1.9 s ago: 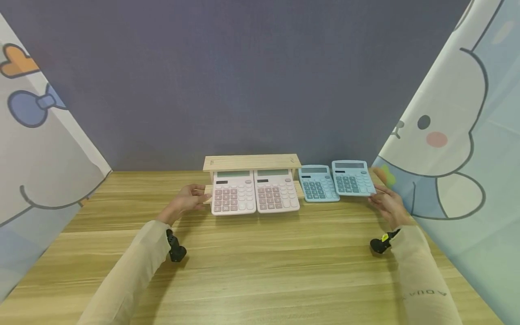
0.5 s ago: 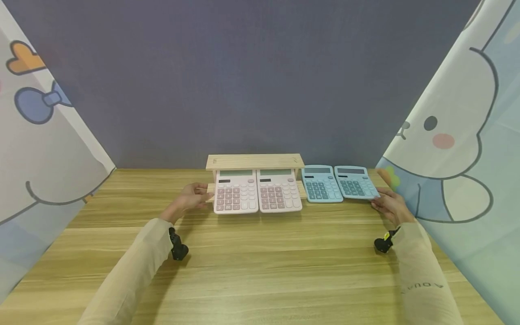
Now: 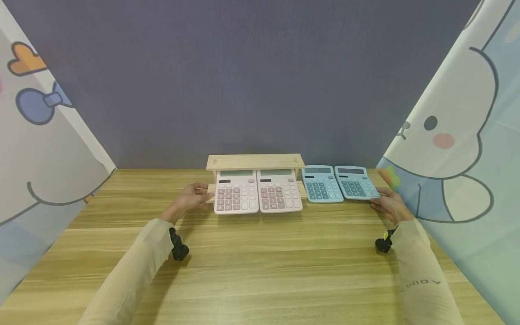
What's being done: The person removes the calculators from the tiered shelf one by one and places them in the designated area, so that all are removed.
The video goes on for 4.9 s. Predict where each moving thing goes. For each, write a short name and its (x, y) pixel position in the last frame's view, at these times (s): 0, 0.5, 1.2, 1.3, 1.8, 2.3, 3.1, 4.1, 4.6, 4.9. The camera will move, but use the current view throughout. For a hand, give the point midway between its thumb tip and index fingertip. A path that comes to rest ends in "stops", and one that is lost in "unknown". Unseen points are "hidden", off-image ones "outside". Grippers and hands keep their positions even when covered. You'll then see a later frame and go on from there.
right hand: (378, 197) (378, 197) (378, 197) (378, 197) (378, 197) (382, 197) (379, 192) (347, 196) (332, 202) (327, 205)

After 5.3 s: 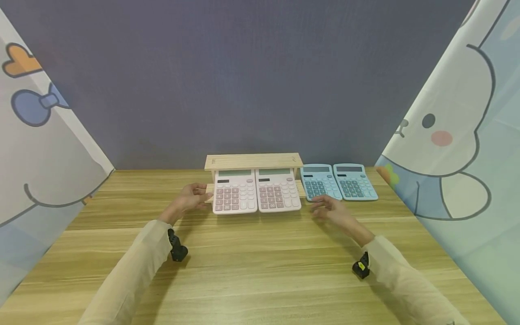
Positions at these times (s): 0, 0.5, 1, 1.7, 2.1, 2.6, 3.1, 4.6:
pink calculator: (278, 190) (278, 190) (278, 190) (278, 190) (277, 190) (278, 191) (279, 194) (290, 195)
right hand: (315, 209) (307, 211) (300, 206) (299, 204) (299, 205) (300, 207) (302, 209) (313, 213)

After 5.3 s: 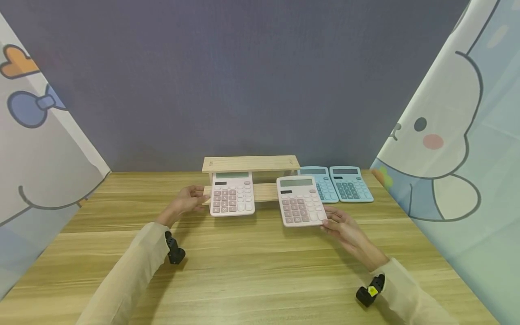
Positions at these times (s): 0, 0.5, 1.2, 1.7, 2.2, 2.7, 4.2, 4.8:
pink calculator: (301, 200) (312, 203) (326, 206) (331, 212) stops
right hand: (325, 218) (337, 222) (352, 227) (358, 230) (359, 233) stops

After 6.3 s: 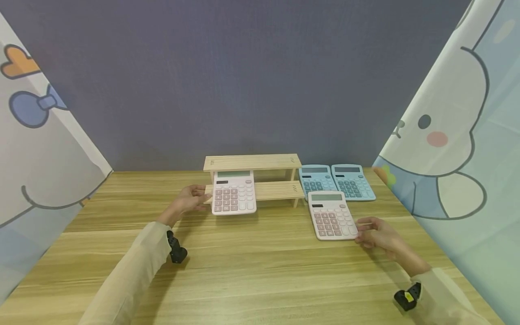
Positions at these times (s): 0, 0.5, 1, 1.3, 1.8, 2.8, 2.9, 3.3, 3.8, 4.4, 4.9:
right hand: (363, 233) (359, 224) (344, 224) (331, 223) (311, 221) (271, 219) (268, 218) (259, 215) (255, 210) stops

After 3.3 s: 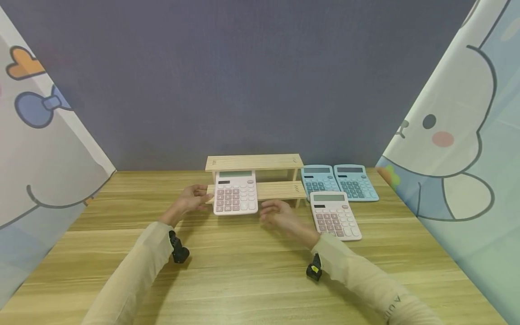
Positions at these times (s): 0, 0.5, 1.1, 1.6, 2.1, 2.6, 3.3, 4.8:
right hand: (261, 216) (257, 210) (255, 208) (254, 208) (254, 207) (254, 208) (254, 210) (255, 215)

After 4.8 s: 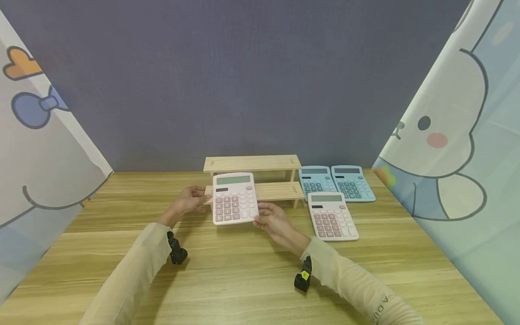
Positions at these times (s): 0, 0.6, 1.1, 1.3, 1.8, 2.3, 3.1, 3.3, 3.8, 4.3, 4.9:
pink calculator: (235, 198) (236, 198) (244, 199) (247, 199) (256, 201) (265, 202) (288, 203) (293, 202) (305, 202) (321, 201) (339, 200)
right hand: (254, 215) (256, 216) (264, 217) (268, 217) (278, 218) (289, 220) (312, 221) (317, 221) (330, 222) (348, 222) (367, 223)

